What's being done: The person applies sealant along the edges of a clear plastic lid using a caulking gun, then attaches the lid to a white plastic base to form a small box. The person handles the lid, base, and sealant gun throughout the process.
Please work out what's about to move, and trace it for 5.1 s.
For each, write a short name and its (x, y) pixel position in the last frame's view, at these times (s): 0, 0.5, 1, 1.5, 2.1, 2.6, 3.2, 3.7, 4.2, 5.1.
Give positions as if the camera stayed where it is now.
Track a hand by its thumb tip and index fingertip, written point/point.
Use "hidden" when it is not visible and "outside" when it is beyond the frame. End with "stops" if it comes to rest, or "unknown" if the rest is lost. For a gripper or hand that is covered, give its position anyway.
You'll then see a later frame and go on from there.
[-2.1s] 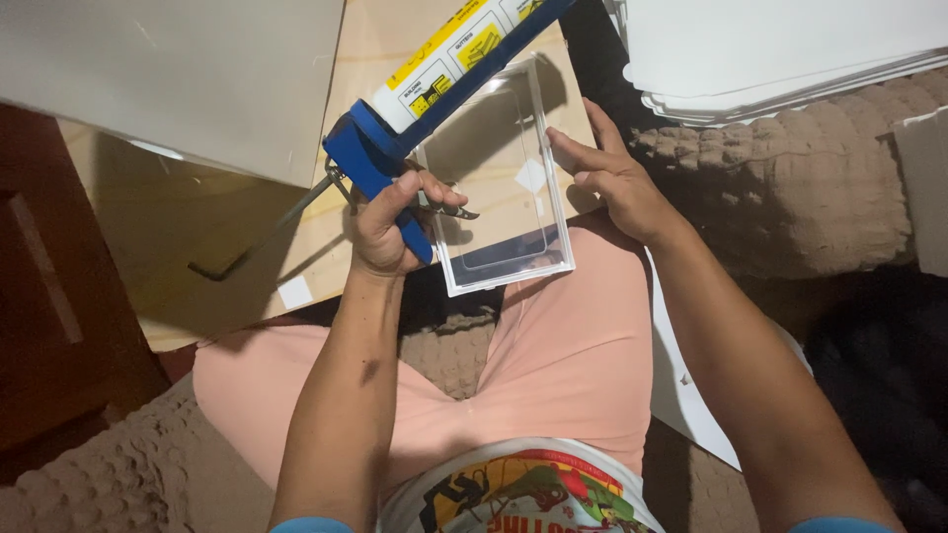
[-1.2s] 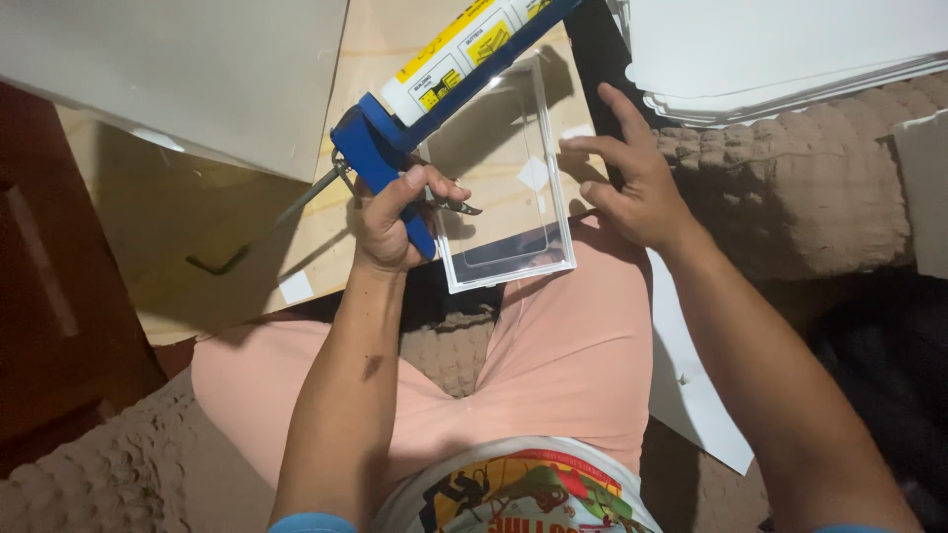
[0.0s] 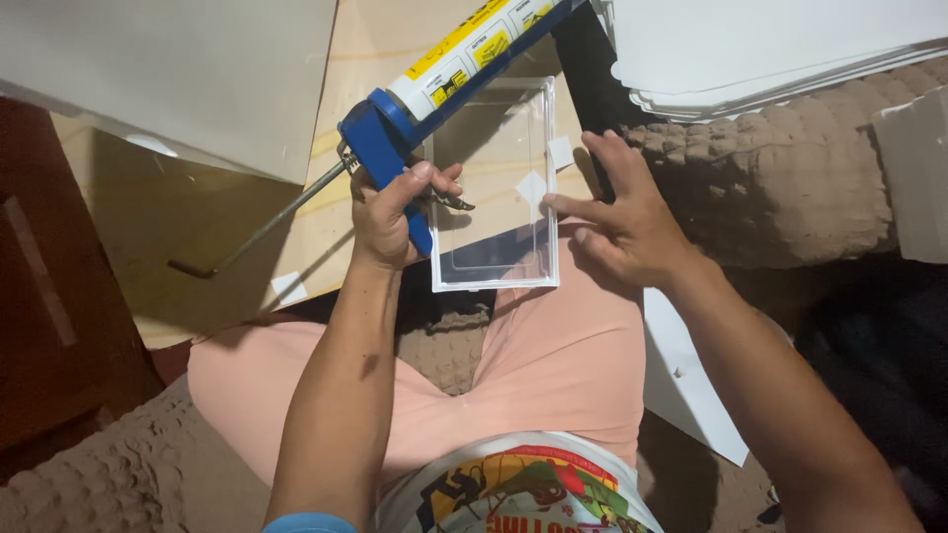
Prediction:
blue caulking gun with sealant tube: (415, 98) (413, 91) (399, 80) (398, 82) (396, 77) (395, 78) (397, 76) (399, 78) (397, 79) (525, 178)
small white paper square: (561, 151) (561, 151) (568, 138) (571, 141) (568, 138) (568, 138) (568, 138) (568, 138) (568, 138) (793, 335)
left hand: (423, 169)/(433, 166) (428, 157)/(430, 148) (418, 151)/(415, 138) (418, 149)/(418, 132) (418, 148)/(416, 132) (418, 147)/(415, 128) (421, 146)/(419, 130) (423, 148)/(419, 134) (419, 151)/(420, 136) (491, 260)/(506, 261)
right hand: (579, 231)/(554, 207) (579, 171)/(585, 115) (586, 126)/(611, 89) (583, 144)/(594, 105) (573, 170)/(545, 147) (579, 200)/(559, 195) (561, 222)/(548, 184) (575, 229)/(553, 185) (594, 170)/(614, 114) (773, 321)/(799, 299)

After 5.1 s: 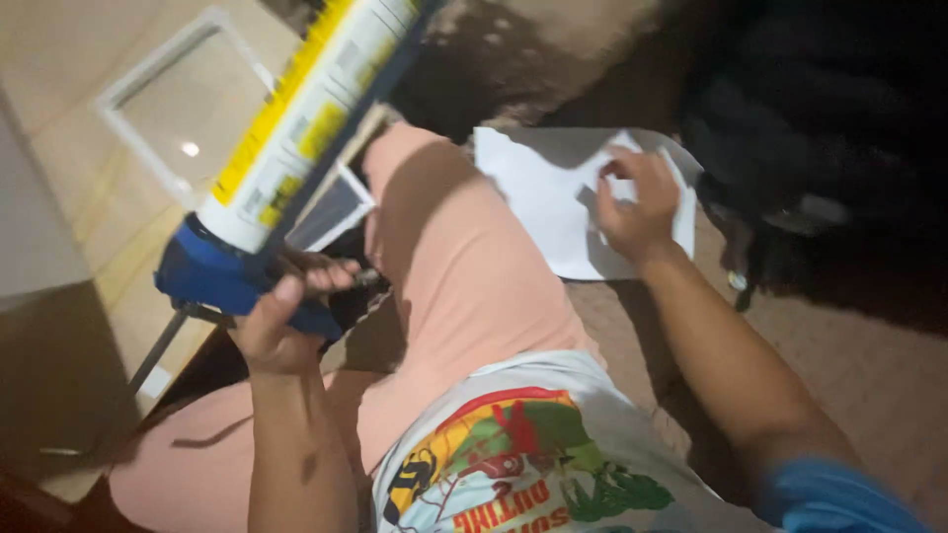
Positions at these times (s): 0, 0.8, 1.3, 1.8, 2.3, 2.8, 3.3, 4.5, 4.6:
blue caulking gun with sealant tube: (267, 185) (407, 200) (92, 189) (50, 173) (38, 160) (42, 168) (32, 169) stops
left hand: (285, 290)/(310, 278) (392, 297)/(408, 243) (155, 285)/(174, 264) (118, 262)/(111, 226) (116, 231)/(115, 209) (122, 238)/(116, 212) (113, 240)/(112, 214) (123, 237)/(116, 223) (117, 233)/(123, 228)
right hand: (606, 181)/(612, 152) (618, 209)/(624, 180) (411, 163)/(387, 116) (313, 167)/(251, 116) (344, 189)/(292, 159) (306, 127)/(265, 78) (278, 117)/(223, 79) (390, 234)/(357, 234) (392, 205)/(355, 203)

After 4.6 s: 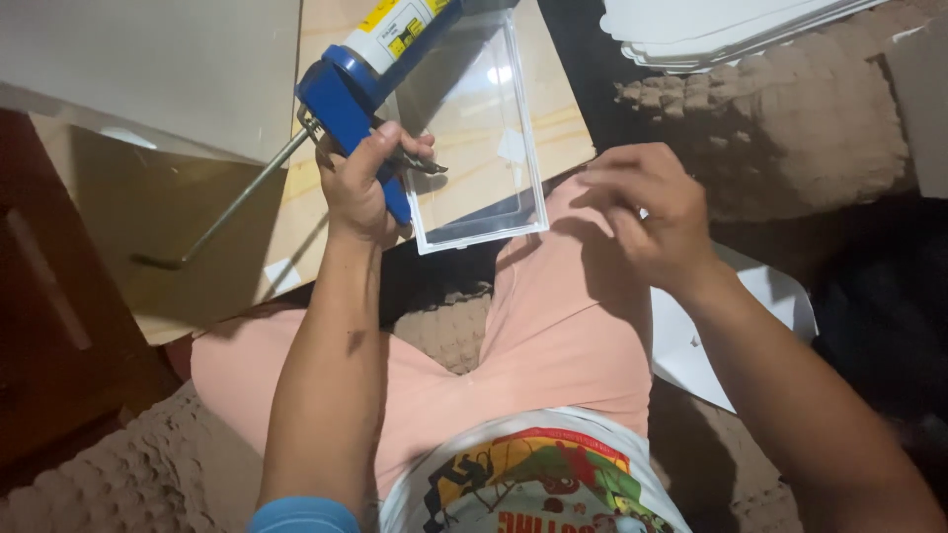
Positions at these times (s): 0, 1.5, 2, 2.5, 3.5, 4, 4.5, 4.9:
blue caulking gun with sealant tube: (370, 53) (400, 150) (372, 126) (382, 110) outside outside outside outside
clear plastic lid with white rim: (467, 130) (467, 130) (467, 130) (492, 140) (434, 69) stops
left hand: (389, 129)/(392, 128) (365, 230)/(369, 238) (345, 230)/(355, 230) (343, 224)/(358, 224) (456, 84)/(465, 78) (468, 63)/(471, 67) (464, 64)/(466, 72) (461, 63)/(462, 72)
right hand: (605, 207)/(579, 190) (588, 52)/outside (641, 9)/outside (493, 24)/outside (582, 75)/(561, 26) (572, 66)/(553, 12) (548, 64)/(549, 8) (539, 64)/(545, 13)

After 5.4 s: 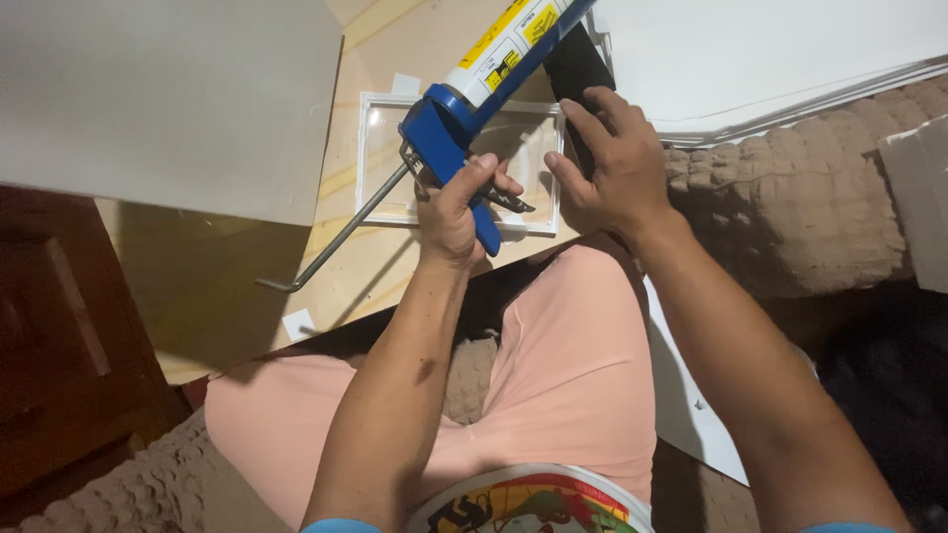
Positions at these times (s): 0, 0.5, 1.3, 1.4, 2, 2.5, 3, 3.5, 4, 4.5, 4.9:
blue caulking gun with sealant tube: (471, 87) (468, 86) (472, 83) (472, 84) (474, 84) (474, 83) (470, 88) (445, 213) (446, 216) (432, 161) (433, 93)
left hand: (488, 161)/(487, 163) (485, 159)/(486, 165) (489, 157)/(489, 161) (490, 157)/(490, 159) (492, 159)/(491, 158) (492, 157)/(490, 161) (481, 168)/(476, 166) (398, 299)/(410, 303) (401, 301)/(417, 287) (407, 260)/(424, 263) (442, 164)/(466, 179)
right hand: (550, 159)/(567, 105) (555, 186)/(562, 149) (589, 153)/(567, 117) (589, 157)/(568, 121) (594, 159)/(570, 129) (572, 183)/(563, 146) (576, 190)/(584, 170) (667, 161)/(703, 81) (676, 177)/(691, 111) (650, 176)/(654, 132) (596, 206)/(574, 161)

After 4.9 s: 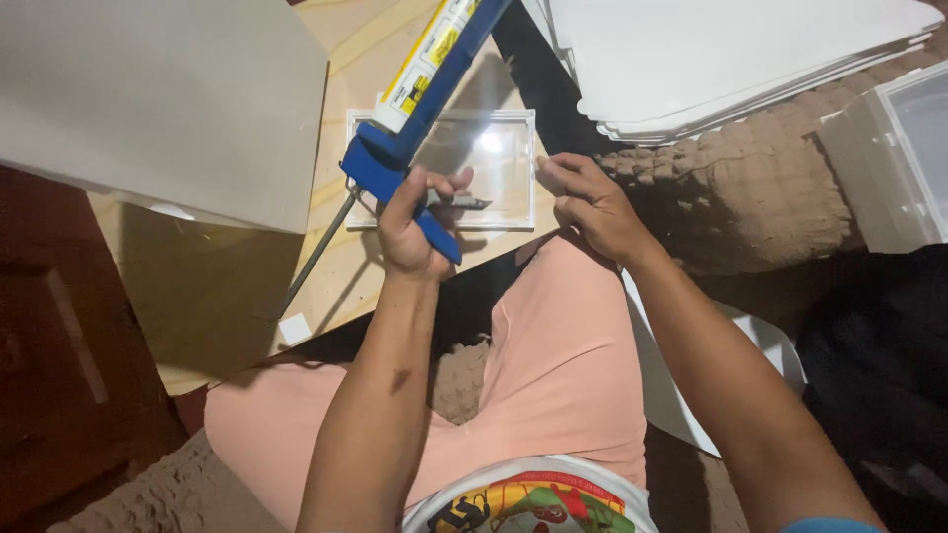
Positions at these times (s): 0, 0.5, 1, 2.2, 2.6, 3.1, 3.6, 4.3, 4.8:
left hand: (413, 173)/(437, 187) (419, 159)/(426, 158) (422, 156)/(431, 160) stops
right hand: (563, 208)/(540, 167) (558, 201)/(533, 164) (554, 212)/(531, 169) (558, 197)/(526, 173) (556, 221)/(524, 197) (561, 224)/(538, 176) (553, 237)/(533, 205) (568, 179)/(549, 120) (559, 157)/(533, 134)

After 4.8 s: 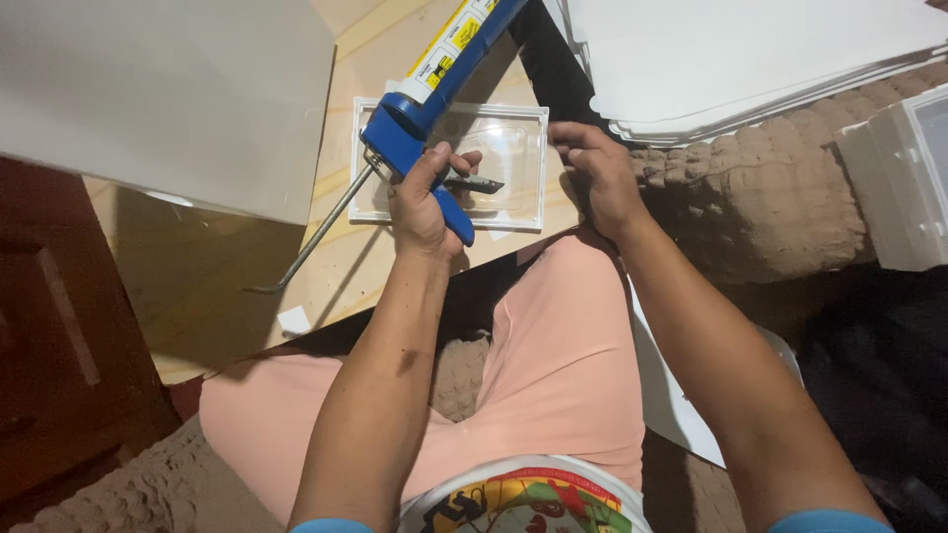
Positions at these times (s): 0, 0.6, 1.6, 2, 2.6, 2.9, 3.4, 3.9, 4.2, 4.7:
blue caulking gun with sealant tube: (419, 90) (391, 114) (426, 215) (423, 225) (423, 188) (435, 138) (453, 132) (445, 128) stops
clear plastic lid with white rim: (447, 163) (472, 162) (486, 140) stops
left hand: (440, 147)/(450, 155) (410, 185)/(427, 194) (389, 298)/(408, 282) (388, 302)/(407, 272) (392, 273)/(407, 286) (418, 225)/(438, 237) (434, 215)/(446, 228) (430, 209)/(443, 224) (431, 206)/(446, 220) (431, 202)/(444, 217)
right hand: (576, 158)/(550, 132) (551, 141)/(576, 111) (615, 147)/(627, 92) (621, 164)/(620, 112) (646, 135)/(668, 97) (588, 118)/(593, 70) (559, 122)/(556, 67) (557, 135)/(552, 79) (558, 139)/(545, 113) (576, 121)/(547, 74)

